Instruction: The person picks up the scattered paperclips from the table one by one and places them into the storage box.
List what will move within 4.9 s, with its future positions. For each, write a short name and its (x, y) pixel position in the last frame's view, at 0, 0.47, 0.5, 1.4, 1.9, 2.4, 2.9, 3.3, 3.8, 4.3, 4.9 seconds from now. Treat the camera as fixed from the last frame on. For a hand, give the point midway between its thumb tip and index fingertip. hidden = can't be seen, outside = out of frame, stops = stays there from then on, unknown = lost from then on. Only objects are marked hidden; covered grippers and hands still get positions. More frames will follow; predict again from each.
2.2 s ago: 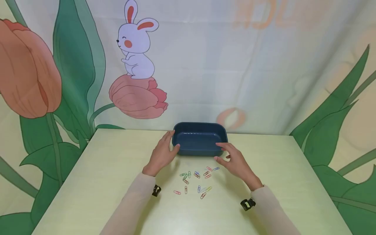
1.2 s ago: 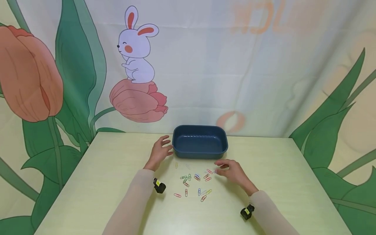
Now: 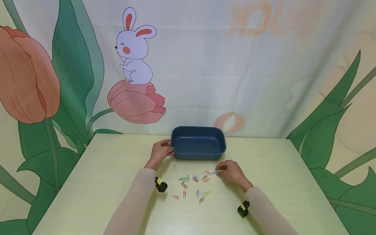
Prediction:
blue paperclip: (214, 173) (214, 173) (214, 173) (216, 166) (215, 154) (215, 144) (211, 139) (209, 138) (206, 138) hidden hidden
right hand: (209, 165) (210, 167) (210, 167) (212, 161) (211, 151) (210, 142) (206, 137) (204, 136) (201, 136) (200, 135) (204, 134)

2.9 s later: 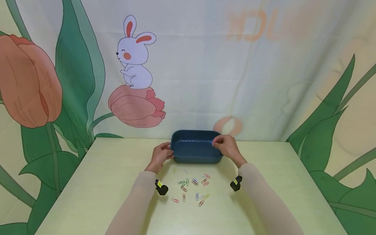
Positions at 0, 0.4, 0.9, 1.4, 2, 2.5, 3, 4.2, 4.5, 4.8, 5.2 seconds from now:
right hand: (206, 141) (204, 139) (201, 139) (200, 139) (204, 137) (204, 146) (201, 157) (201, 174) stops

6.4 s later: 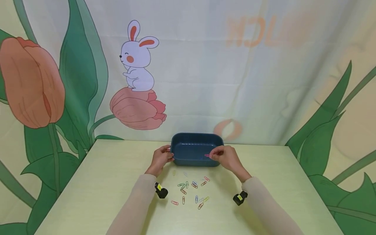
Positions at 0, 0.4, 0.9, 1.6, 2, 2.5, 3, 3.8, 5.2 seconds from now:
pinkish-red paperclip: (207, 155) (206, 148) (204, 142) (199, 153) stops
right hand: (204, 152) (203, 145) (200, 141) (197, 137) (197, 136) (198, 133) (200, 139) (199, 163) (200, 187)

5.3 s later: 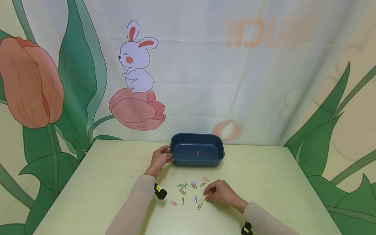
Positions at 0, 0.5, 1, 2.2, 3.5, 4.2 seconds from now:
yellow paperclip: (205, 199) (204, 200) (209, 183) (208, 147) (202, 151) (202, 151)
right hand: (199, 188) (201, 189) (205, 175) (204, 144) (200, 139) (202, 142)

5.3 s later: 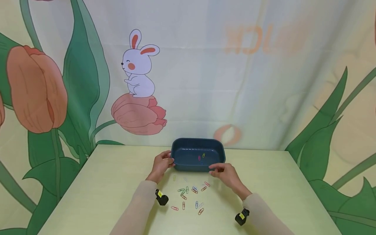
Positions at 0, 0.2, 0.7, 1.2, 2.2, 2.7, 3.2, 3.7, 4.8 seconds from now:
pink paperclip: (207, 184) (207, 184) (207, 184) (207, 184) (206, 185) (208, 180) (207, 167) (207, 156) (203, 146)
right hand: (203, 165) (203, 168) (202, 174) (202, 176) (203, 177) (204, 172) (204, 163) (203, 153) (199, 144)

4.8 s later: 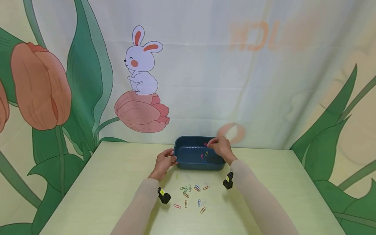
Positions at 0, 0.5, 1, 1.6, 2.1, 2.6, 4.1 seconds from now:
right hand: (202, 142) (201, 142) (204, 141) (205, 144) (203, 151) (203, 158) (201, 177)

